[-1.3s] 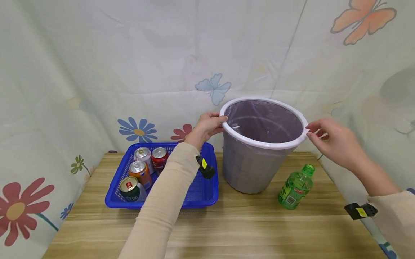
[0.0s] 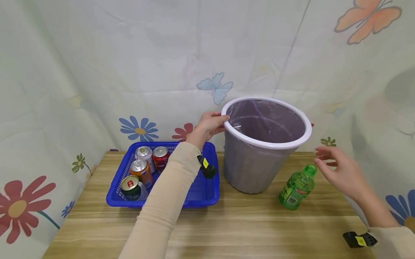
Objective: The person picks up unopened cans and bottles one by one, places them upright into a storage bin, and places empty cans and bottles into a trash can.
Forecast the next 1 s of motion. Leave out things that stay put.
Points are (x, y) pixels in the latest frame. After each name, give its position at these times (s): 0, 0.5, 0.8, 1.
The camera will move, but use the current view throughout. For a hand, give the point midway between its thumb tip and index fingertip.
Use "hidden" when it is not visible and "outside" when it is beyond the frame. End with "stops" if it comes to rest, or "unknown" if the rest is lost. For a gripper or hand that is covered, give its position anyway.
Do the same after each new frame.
right hand: (314, 155) (316, 160) (315, 164) (315, 166)

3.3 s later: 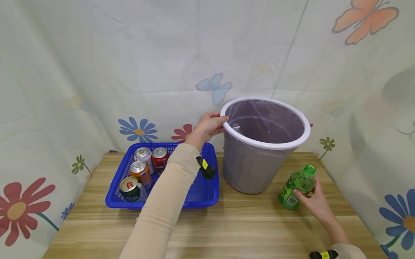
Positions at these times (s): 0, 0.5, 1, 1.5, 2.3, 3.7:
green plastic soda bottle: (296, 188) (296, 187) (296, 187) (296, 187) (302, 186) (319, 174)
right hand: (303, 179) (301, 181) (300, 181) (299, 180) (301, 179) (321, 168)

